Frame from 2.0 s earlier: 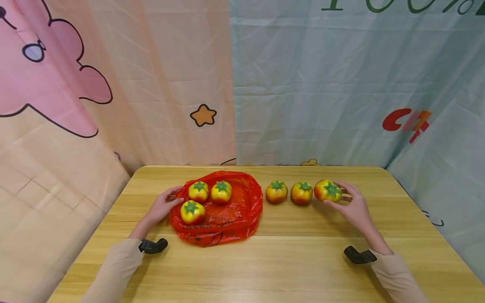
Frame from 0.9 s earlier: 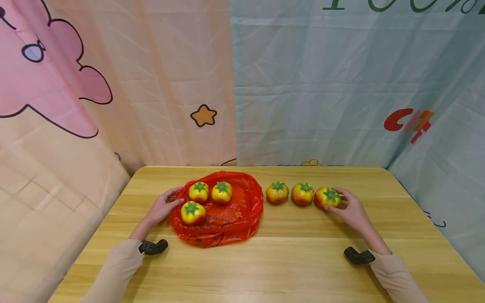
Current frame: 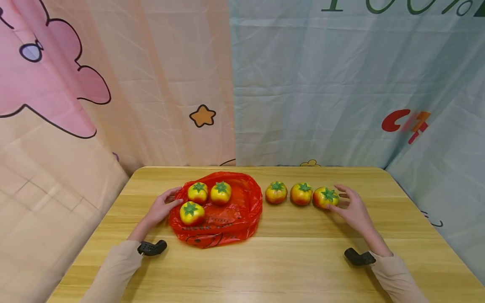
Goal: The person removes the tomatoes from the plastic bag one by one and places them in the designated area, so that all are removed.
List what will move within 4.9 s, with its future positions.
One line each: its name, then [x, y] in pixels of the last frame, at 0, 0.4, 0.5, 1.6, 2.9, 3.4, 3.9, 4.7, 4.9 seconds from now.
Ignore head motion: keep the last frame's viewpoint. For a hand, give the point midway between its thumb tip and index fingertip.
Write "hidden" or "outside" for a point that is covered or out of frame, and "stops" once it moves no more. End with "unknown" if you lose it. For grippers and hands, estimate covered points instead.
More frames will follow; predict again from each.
right hand: [331, 196] [331, 194] [330, 194] [298, 195] [247, 192] [235, 188] [223, 184] [217, 186] [217, 187]

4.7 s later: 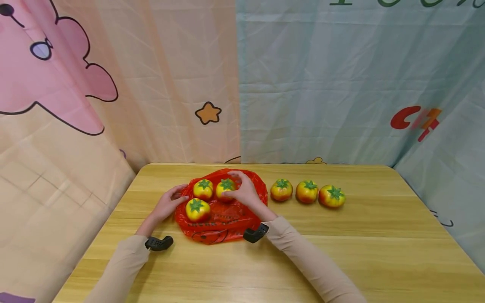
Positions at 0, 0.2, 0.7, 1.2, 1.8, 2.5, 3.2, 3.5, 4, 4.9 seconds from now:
yellow-red tomato: [226, 190] [226, 190] [226, 190] [225, 190] [225, 191] [224, 192] [230, 193] [234, 193] [244, 193] [267, 195]
right hand: [222, 184] [222, 184] [222, 186] [223, 187] [222, 190] [221, 191] [227, 192] [231, 192] [240, 192] [264, 195]

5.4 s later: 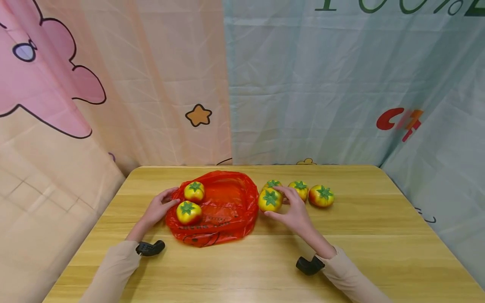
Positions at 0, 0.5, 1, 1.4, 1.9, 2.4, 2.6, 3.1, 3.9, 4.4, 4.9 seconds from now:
yellow-red tomato: [270, 200] [276, 205] stops
right hand: [267, 201] [273, 205] [274, 210] [274, 210] [275, 209] [276, 209] [277, 208] [275, 203] [252, 196] [234, 196] [220, 197]

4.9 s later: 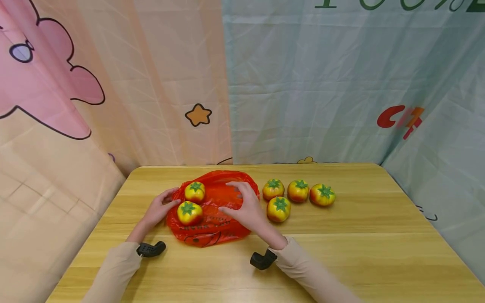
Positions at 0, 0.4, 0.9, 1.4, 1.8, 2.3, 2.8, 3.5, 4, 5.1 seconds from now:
right hand: [221, 197] [212, 198] [203, 200] [197, 200] [190, 204] [187, 209] [185, 211] [185, 214] stops

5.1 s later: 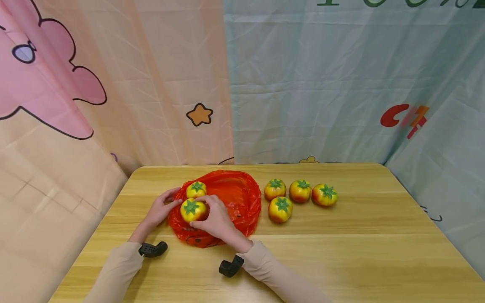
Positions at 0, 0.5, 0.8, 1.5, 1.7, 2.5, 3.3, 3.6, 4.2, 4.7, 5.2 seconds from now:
yellow-red tomato: [193, 210] [201, 209] [210, 206] [231, 200] [238, 197] [258, 195] [287, 195] [296, 196] [310, 201] [313, 209] [311, 214]
right hand: [190, 213] [199, 211] [207, 209] [229, 202] [236, 200] [256, 198] [284, 197] [293, 198] [308, 201] [311, 209] [309, 213]

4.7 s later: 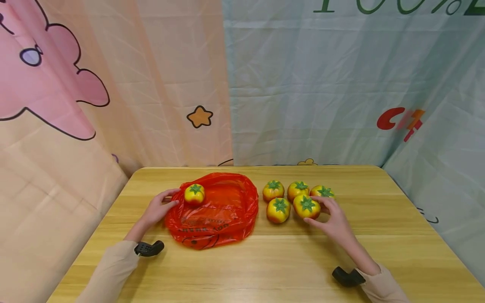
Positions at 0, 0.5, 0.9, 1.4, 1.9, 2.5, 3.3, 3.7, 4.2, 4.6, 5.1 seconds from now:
right hand: [306, 210] [305, 214] [304, 215] [304, 214] [306, 212] [300, 202] [264, 190] [247, 188] [228, 185] [217, 182] [211, 181]

